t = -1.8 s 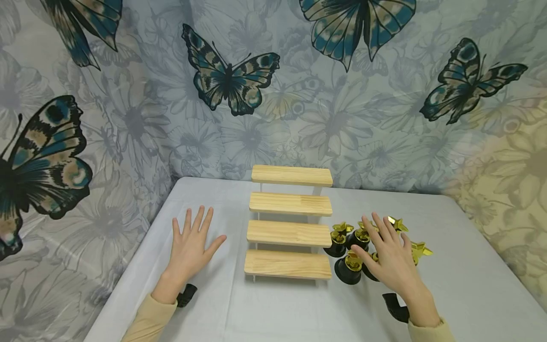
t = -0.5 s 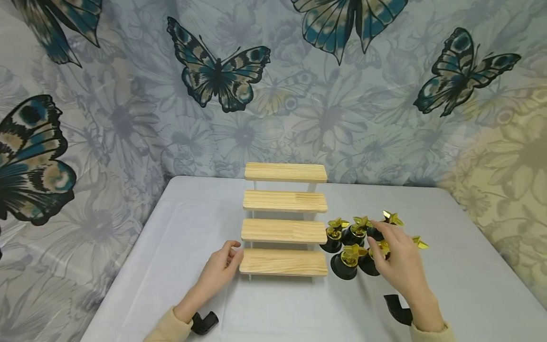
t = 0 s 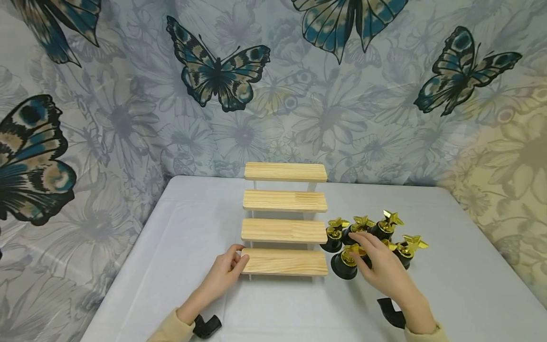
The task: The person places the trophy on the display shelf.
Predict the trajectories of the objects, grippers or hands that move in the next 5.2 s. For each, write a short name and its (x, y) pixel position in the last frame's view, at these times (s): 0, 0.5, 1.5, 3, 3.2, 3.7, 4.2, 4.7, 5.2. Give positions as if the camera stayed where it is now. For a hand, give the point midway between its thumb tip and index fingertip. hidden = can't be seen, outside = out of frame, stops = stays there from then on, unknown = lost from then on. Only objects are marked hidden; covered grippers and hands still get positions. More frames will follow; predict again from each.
gold star trophy with black base: (346, 262) (346, 262) (349, 255) (332, 179) (322, 173) (299, 163) (278, 160) (266, 160) (261, 158)
right hand: (358, 247) (356, 251) (360, 244) (348, 165) (338, 158) (312, 148) (291, 144) (277, 143) (269, 142)

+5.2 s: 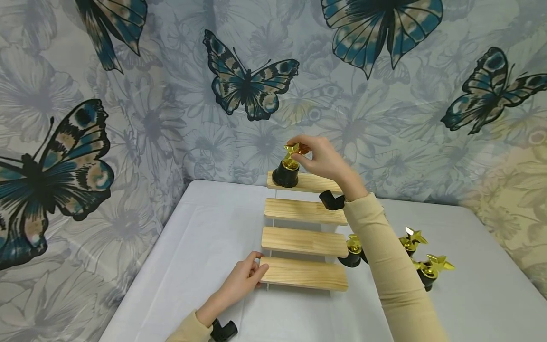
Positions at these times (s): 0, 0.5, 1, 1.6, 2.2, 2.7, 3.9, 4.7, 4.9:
right hand: (296, 152) (290, 150) (286, 149) (286, 146) (314, 141) (352, 161) (399, 234) (413, 259) (414, 261)

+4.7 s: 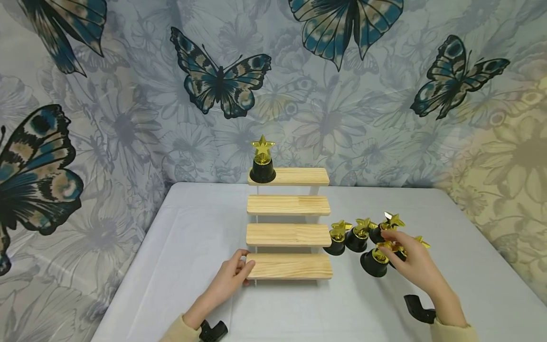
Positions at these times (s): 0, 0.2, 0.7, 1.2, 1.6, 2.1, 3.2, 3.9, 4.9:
gold star trophy with black base: (378, 259) (378, 259) (378, 258) (378, 259) (376, 259) (378, 247) (367, 192) (337, 168) (299, 162)
right hand: (389, 243) (391, 245) (392, 247) (391, 248) (392, 245) (394, 234) (388, 175) (356, 151) (312, 146)

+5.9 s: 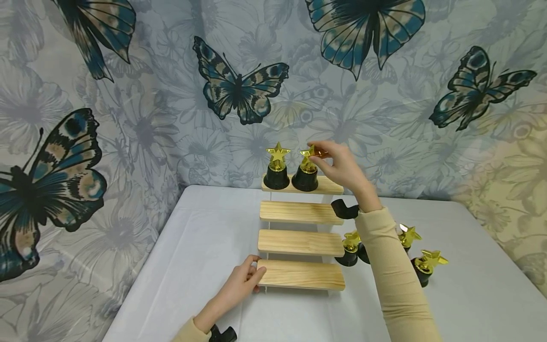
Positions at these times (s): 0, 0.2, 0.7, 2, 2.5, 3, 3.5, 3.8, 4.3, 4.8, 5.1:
right hand: (316, 152) (315, 152) (316, 150) (384, 190) (418, 216) (437, 241) (440, 249) stops

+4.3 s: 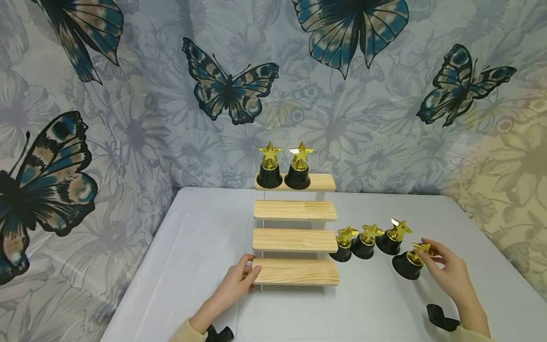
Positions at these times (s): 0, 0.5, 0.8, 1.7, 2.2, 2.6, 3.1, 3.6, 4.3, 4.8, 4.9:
gold star trophy with black base: (412, 261) (410, 261) (412, 261) (406, 234) (388, 211) (369, 197) (351, 182) (336, 173) (328, 170) stops
right hand: (429, 247) (428, 247) (430, 245) (425, 218) (405, 194) (383, 181) (365, 166) (350, 156) (340, 152) stops

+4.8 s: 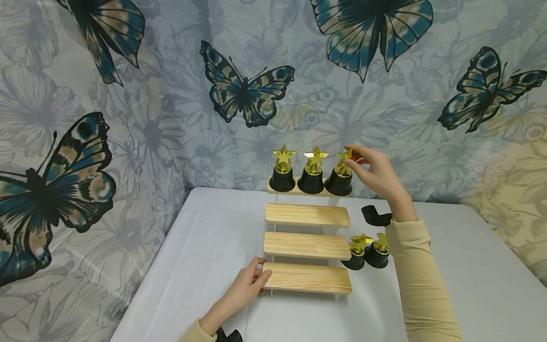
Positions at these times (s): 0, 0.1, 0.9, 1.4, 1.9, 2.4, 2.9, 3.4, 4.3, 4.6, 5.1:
gold star trophy with black base: (356, 252) (356, 252) (356, 252) (356, 252) (356, 252) (356, 252) (356, 252) (356, 252) (359, 251) (365, 245) (375, 231)
right hand: (352, 155) (352, 154) (357, 154) (376, 168) (375, 204) (369, 229) (366, 238) (367, 239) (373, 237) (380, 231) (396, 218)

